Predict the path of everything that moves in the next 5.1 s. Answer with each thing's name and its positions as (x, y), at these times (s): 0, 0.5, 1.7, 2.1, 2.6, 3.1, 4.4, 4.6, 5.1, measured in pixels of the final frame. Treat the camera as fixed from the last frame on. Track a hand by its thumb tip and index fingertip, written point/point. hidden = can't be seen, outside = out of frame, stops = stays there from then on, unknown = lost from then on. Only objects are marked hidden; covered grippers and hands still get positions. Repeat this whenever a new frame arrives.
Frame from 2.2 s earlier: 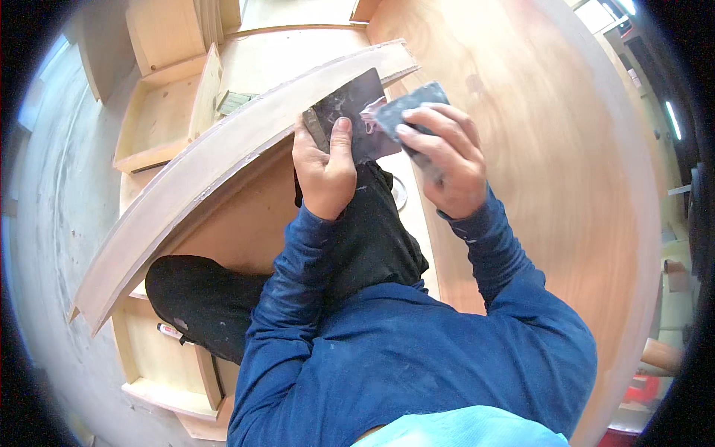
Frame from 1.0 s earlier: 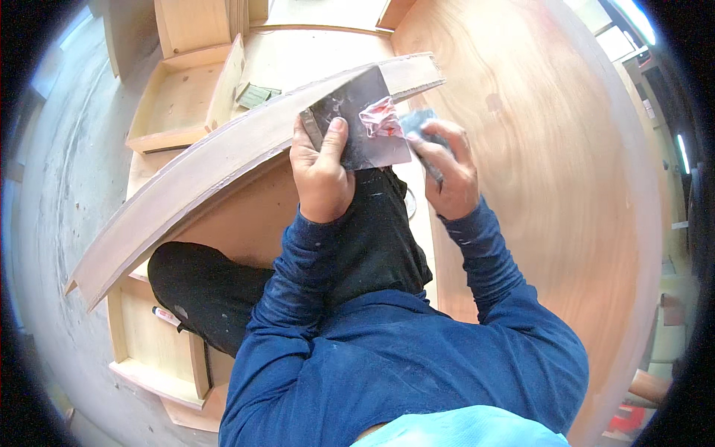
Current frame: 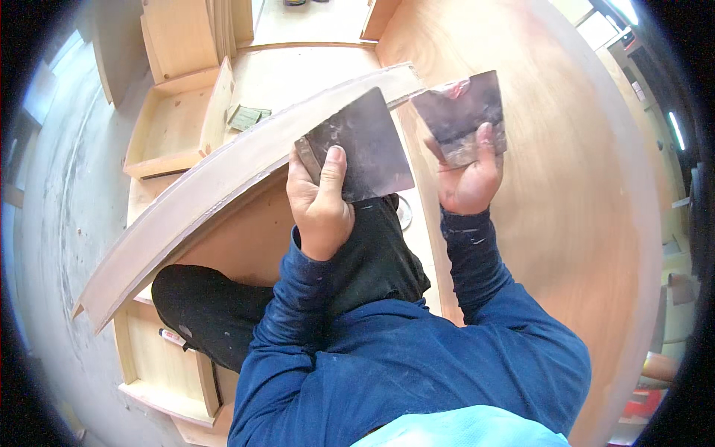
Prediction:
wide dark metal putty scraper: (360, 146) (333, 145) (312, 131) (340, 133) (348, 139) (319, 148) (305, 140) (293, 140) (316, 134)
blue-grey metal putty scraper: (461, 117) (403, 145) (454, 129) (404, 148) (445, 111) (404, 161) (376, 133) (382, 138) (387, 147)
left hand: (337, 148)/(326, 124) (316, 154)/(294, 144) (296, 140)/(277, 128) (328, 149)/(313, 139) (330, 143)/(310, 121) (300, 159)/(278, 152) (280, 142)/(267, 123) (269, 144)/(258, 124) (303, 156)/(282, 143)
right hand: (483, 129)/(474, 113) (396, 163)/(390, 135) (451, 149)/(443, 131) (410, 154)/(410, 143) (456, 130)/(456, 113) (390, 168)/(378, 143) (383, 169)/(366, 152) (387, 158)/(366, 146) (404, 140)/(397, 128)

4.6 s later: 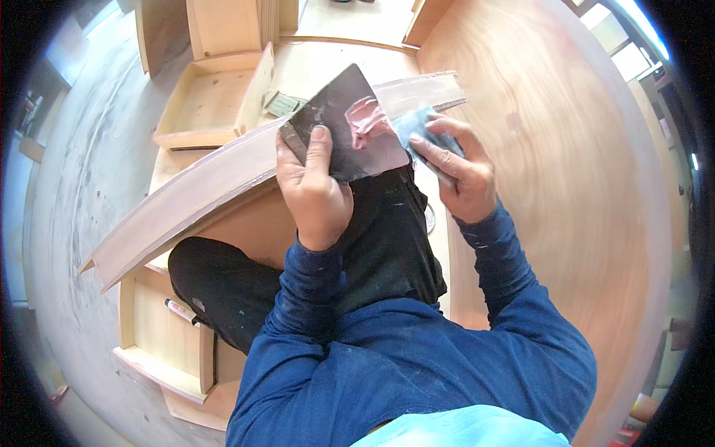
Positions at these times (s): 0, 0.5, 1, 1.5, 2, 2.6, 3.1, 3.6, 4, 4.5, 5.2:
wide dark metal putty scraper: (345, 125) (369, 123) (380, 131) (349, 125) (364, 131) (344, 120) (391, 141) (377, 135) (372, 131) (378, 140) (382, 126)
blue-grey metal putty scraper: (428, 136) (429, 147) (471, 115) (434, 166) (428, 122) (451, 151) (495, 114) (439, 138) (449, 131) (427, 128) (429, 156)
left hand: (322, 125)/(311, 105) (355, 141)/(333, 127) (366, 134)/(347, 114) (335, 131)/(313, 118) (351, 133)/(330, 113) (314, 136)/(306, 117) (363, 142)/(353, 126) (358, 146)/(335, 126) (355, 136)/(339, 118) (363, 140)/(355, 114) (367, 151)/(353, 135)
right hand: (429, 157)/(413, 142) (446, 142)/(440, 130) (497, 127)/(487, 102) (437, 167)/(417, 146) (445, 153)/(420, 141) (478, 151)/(472, 139) (516, 126)/(512, 115) (438, 160)/(440, 137) (461, 157)/(441, 140) (447, 163)/(422, 140) (444, 152)/(436, 143)

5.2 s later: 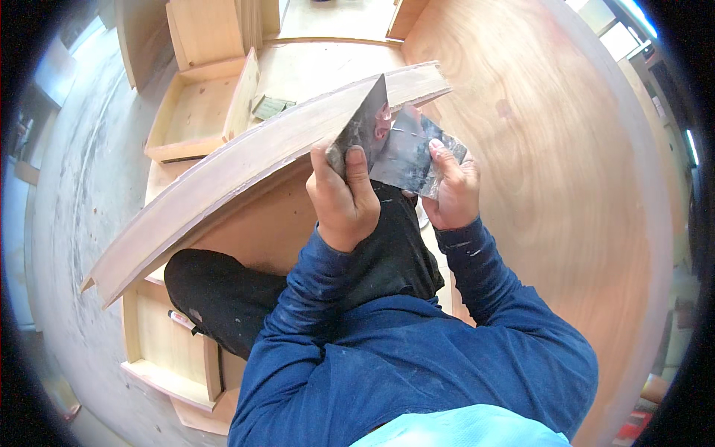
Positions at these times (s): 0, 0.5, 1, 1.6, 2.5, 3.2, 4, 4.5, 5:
wide dark metal putty scraper: (364, 125) (384, 131) (370, 130) (364, 133) (366, 132) (339, 127) (385, 148) (375, 142) (366, 140)
blue-grey metal putty scraper: (418, 152) (432, 142) (457, 113) (450, 121) (430, 127) (442, 157) (427, 163) (466, 160) (423, 154)
left hand: (351, 151)/(336, 137) (378, 152)/(368, 137) (365, 141)/(339, 117) (361, 144)/(332, 126) (339, 137)/(324, 120) (311, 140)/(298, 124) (376, 149)/(368, 131) (354, 143)/(338, 122) (358, 145)/(338, 127)
right hand: (432, 147)/(424, 138) (441, 144)/(438, 133) (485, 122)/(479, 99) (452, 144)/(458, 120) (441, 162)/(420, 141) (456, 161)/(455, 150) (439, 192)/(427, 177) (476, 177)/(464, 151) (430, 192)/(412, 171)

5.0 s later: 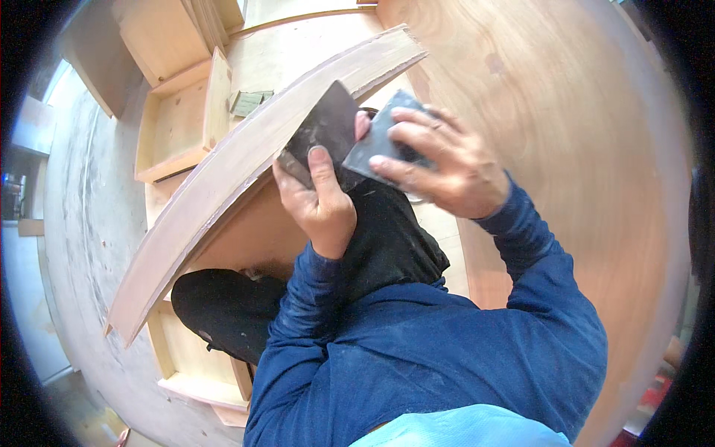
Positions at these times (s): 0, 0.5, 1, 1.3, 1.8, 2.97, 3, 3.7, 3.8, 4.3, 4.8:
wide dark metal putty scraper: (325, 137) (288, 141) (291, 139) (295, 136) stops
blue-grey metal putty scraper: (393, 140) (450, 40) (417, 49) (446, 68) (420, 39) (410, 49) stops
left hand: (315, 148)/(293, 130) (257, 150)/(255, 129) (259, 148)/(253, 131) (266, 145)/(251, 130) (262, 147)/(254, 127) (263, 144)/(254, 128) (262, 144)/(254, 128) (263, 139)/(254, 124) (265, 139)/(253, 124) (264, 142)/(257, 125) (266, 142)/(259, 123)
right hand: (410, 179)/(381, 164) (459, 53)/(449, 29) (424, 65)/(418, 43) (455, 79)/(447, 62) (440, 46)/(418, 33) (434, 61)/(407, 46) (433, 60)/(406, 46) (430, 57)/(405, 44) (430, 59)/(406, 46) (435, 62)/(410, 44) (437, 60)/(414, 41)

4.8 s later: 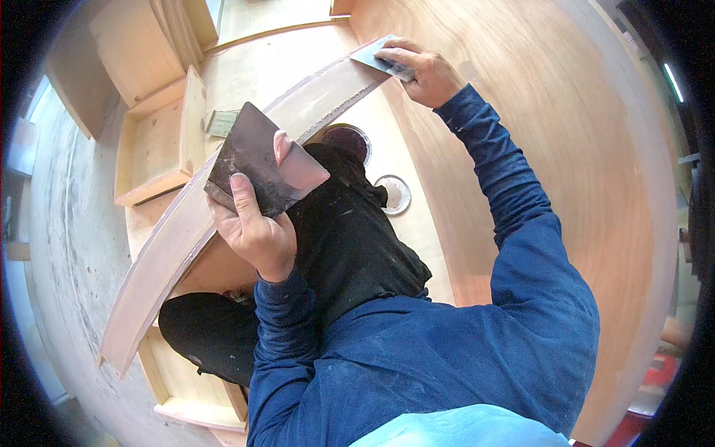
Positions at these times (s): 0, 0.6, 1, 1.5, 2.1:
wide dark metal putty scraper: (264, 162) (262, 162) (258, 164) (249, 166) (257, 174)
blue-grey metal putty scraper: (382, 58) (381, 60) (363, 69) (352, 65) (351, 83)
left hand: (232, 176)/(225, 155) (228, 180)/(223, 152) (226, 179)/(216, 158) (215, 185)/(205, 164) (237, 185)/(225, 162)
right hand: (408, 70)/(383, 53) (402, 71)/(379, 55) (386, 81)/(359, 64) (380, 79)/(350, 62) (373, 96)/(351, 74)

